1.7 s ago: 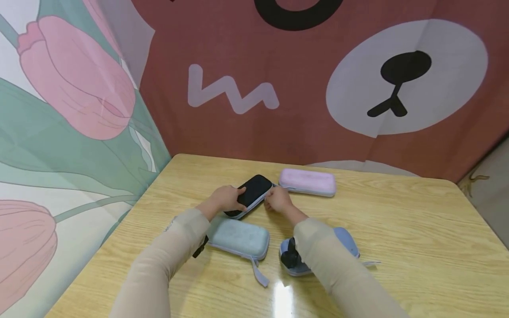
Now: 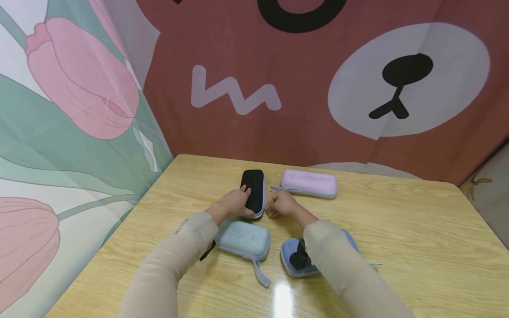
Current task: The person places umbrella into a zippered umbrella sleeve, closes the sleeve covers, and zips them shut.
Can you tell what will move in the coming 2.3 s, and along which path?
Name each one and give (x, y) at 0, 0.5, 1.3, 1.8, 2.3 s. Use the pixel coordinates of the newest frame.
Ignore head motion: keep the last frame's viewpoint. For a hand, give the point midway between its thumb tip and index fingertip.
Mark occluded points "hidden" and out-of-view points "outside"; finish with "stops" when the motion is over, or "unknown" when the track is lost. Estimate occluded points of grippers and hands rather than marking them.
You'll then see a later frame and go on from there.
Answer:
black zippered umbrella case: (252, 193) (252, 194) (253, 199) stops
right hand: (271, 209) (271, 213) (281, 208) (289, 212) (285, 220)

